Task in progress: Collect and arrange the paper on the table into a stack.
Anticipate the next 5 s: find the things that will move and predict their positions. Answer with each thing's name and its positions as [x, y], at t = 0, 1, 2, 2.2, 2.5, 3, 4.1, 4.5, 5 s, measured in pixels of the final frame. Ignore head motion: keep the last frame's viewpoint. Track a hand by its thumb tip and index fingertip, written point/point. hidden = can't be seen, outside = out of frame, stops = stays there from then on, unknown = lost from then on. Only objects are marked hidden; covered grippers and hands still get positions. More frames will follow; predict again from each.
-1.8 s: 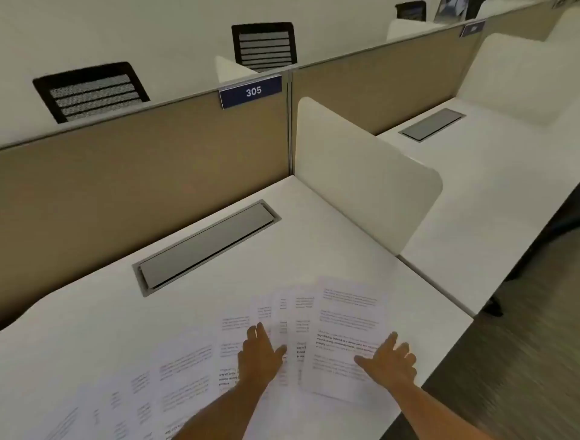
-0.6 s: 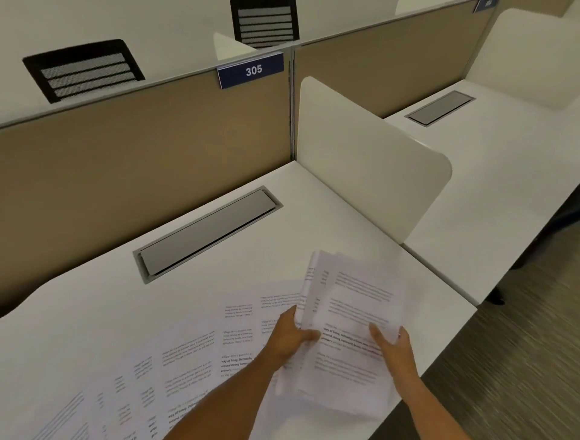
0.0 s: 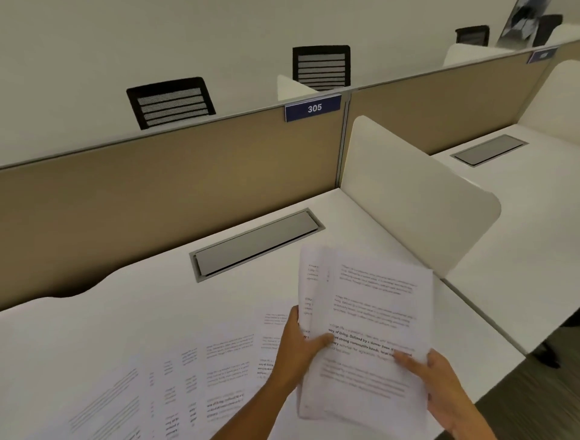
stack of printed white paper: [367, 340] [317, 355] [310, 352] [304, 354] [267, 379] [241, 382] [240, 374] [237, 369] [195, 389]
left hand: [335, 334]/[314, 309] [286, 352]/[270, 348] [287, 357]/[283, 341] [272, 361]/[269, 343] [232, 403]/[230, 382] [212, 414]/[214, 403] [213, 403]/[209, 388] [199, 400]/[198, 384] [155, 427]/[150, 404]
right hand: [393, 360]/[390, 344] [338, 359]/[350, 353] [321, 373]/[327, 357] [322, 373]/[326, 361] [291, 395]/[293, 385] [258, 390]/[279, 378] [257, 398]/[265, 384] [263, 374]/[279, 354] [219, 390]/[227, 377]

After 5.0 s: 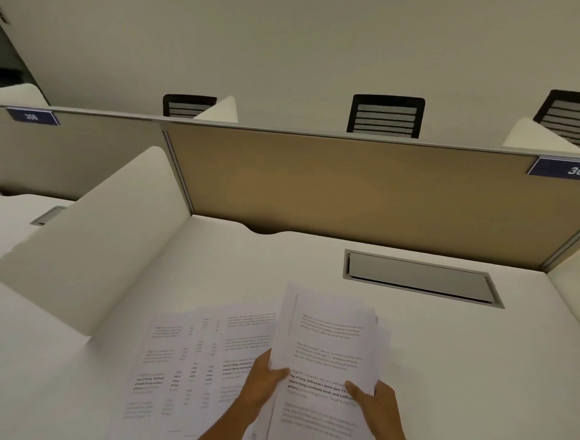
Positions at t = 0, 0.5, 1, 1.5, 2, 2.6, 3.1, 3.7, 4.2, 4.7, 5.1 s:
stack of printed white paper: [324, 367] [311, 376] [309, 385] [312, 388] [305, 367] [261, 377] [249, 375] [248, 375] [247, 382] [233, 376] [201, 380]
left hand: [289, 372]/[289, 351] [278, 372]/[277, 362] [280, 374]/[269, 362] [287, 373]/[285, 361] [273, 360]/[273, 347] [232, 362]/[227, 349] [219, 364]/[219, 360] [219, 362]/[213, 356] [223, 368]/[221, 352] [208, 364]/[207, 351] [175, 360]/[173, 348]
right hand: [343, 386]/[352, 380] [329, 382]/[347, 384] [332, 384]/[356, 369] [328, 393]/[333, 385] [332, 372]/[333, 360] [283, 364]/[285, 354] [271, 366]/[267, 359] [269, 360]/[286, 348] [263, 363]/[267, 356] [256, 357]/[260, 345] [224, 359]/[229, 348]

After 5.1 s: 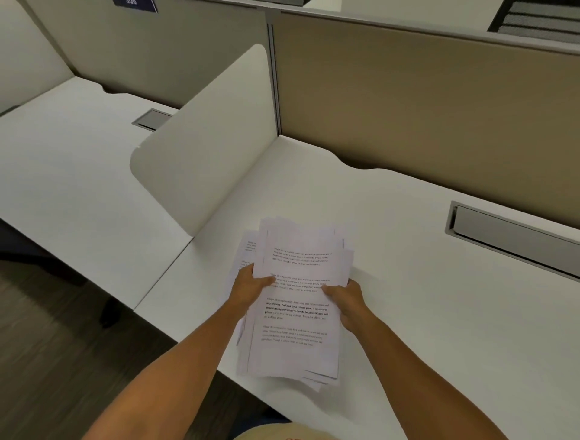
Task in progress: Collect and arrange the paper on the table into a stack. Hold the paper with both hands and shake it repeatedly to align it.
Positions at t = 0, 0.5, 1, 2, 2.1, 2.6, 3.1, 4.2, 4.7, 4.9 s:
stack of printed white paper: [297, 301] [287, 302] [286, 301] [284, 303] [284, 302] [284, 289] [332, 247] [355, 307] [361, 330] [370, 327]
left hand: [276, 278]/[272, 267] [269, 279]/[265, 270] [265, 278]/[250, 268] [258, 282]/[255, 269] [259, 281]/[255, 269] [260, 272]/[258, 259] [296, 245]/[297, 229] [312, 306]/[324, 277] [320, 326]/[334, 287] [328, 327]/[336, 295]
right hand: [320, 289]/[324, 279] [309, 286]/[313, 284] [307, 288]/[318, 283] [309, 282]/[332, 284] [308, 280]/[335, 280] [307, 274]/[315, 267] [363, 262]/[379, 245] [382, 329]/[390, 301] [400, 353]/[407, 320] [410, 353]/[417, 320]

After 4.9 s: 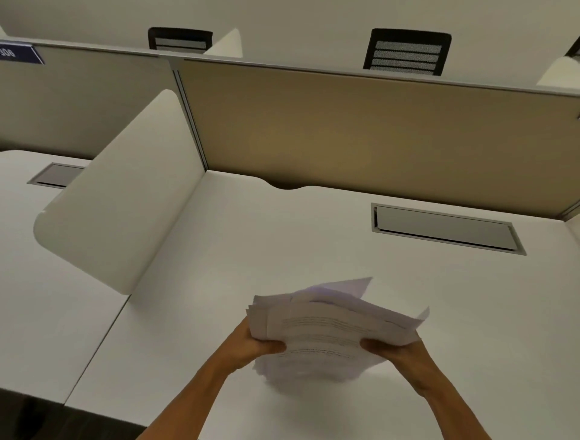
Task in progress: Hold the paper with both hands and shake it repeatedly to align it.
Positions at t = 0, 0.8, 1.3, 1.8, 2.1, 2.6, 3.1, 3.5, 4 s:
stack of printed white paper: [326, 334] [325, 330] [334, 325] [341, 342] [338, 343] [343, 341] [340, 339] [354, 338] [353, 336]
left hand: [289, 347]/[290, 314] [291, 342]/[286, 312] [298, 337]/[298, 307] [305, 352]/[304, 320] [301, 356]/[300, 323] [308, 348]/[309, 318] [310, 336]/[308, 310] [327, 341]/[326, 315] [321, 336]/[322, 317]
right hand: [363, 347]/[363, 315] [370, 322]/[378, 304] [386, 332]/[386, 315] [385, 342]/[382, 320] [386, 337]/[383, 321] [387, 340]/[388, 323] [397, 333]/[394, 321] [392, 334]/[391, 325] [402, 332]/[397, 321]

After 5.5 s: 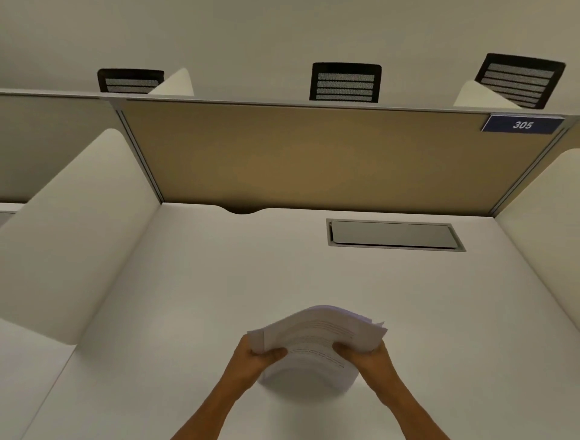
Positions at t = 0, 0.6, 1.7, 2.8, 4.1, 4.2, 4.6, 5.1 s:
stack of printed white paper: [312, 347] [311, 348] [343, 344] [320, 310] [324, 305] [323, 306] [322, 300] [323, 304]
left hand: [288, 350]/[288, 328] [296, 340]/[289, 329] [297, 314]/[298, 318] [279, 317]/[278, 304] [282, 313]/[281, 303] [286, 317]/[284, 303] [291, 319]/[284, 309] [285, 318]/[280, 303]
right hand: [334, 348]/[336, 326] [331, 346]/[333, 339] [346, 325]/[338, 321] [357, 328]/[359, 317] [360, 319]/[362, 312] [354, 323]/[359, 313] [351, 321]/[350, 318] [353, 319]/[355, 301]

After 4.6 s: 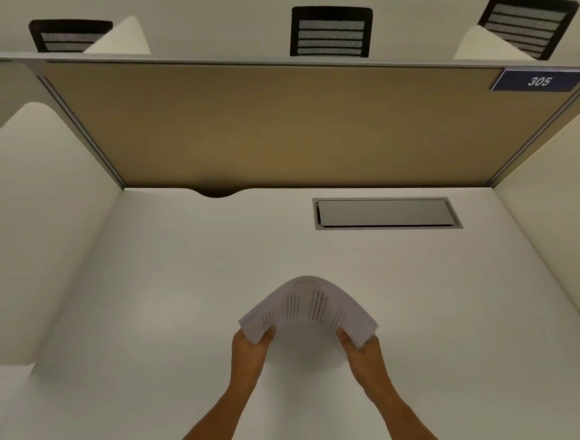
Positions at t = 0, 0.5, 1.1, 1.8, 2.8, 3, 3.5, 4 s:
stack of printed white paper: [308, 303] [309, 309] [309, 311] [308, 320] [319, 328] [325, 326] [312, 335] [311, 327]
left hand: [274, 327]/[265, 315] [267, 326]/[260, 310] [261, 318]/[253, 301] [256, 296]/[235, 273] [286, 305]/[282, 293] [290, 319]/[287, 305] [287, 324]/[281, 308] [285, 316]/[285, 313]
right hand: [341, 327]/[340, 323] [343, 324]/[345, 306] [348, 324]/[352, 309] [354, 309]/[351, 306] [383, 323]/[375, 299] [356, 332]/[353, 317] [336, 337]/[338, 312] [331, 331]/[335, 304]

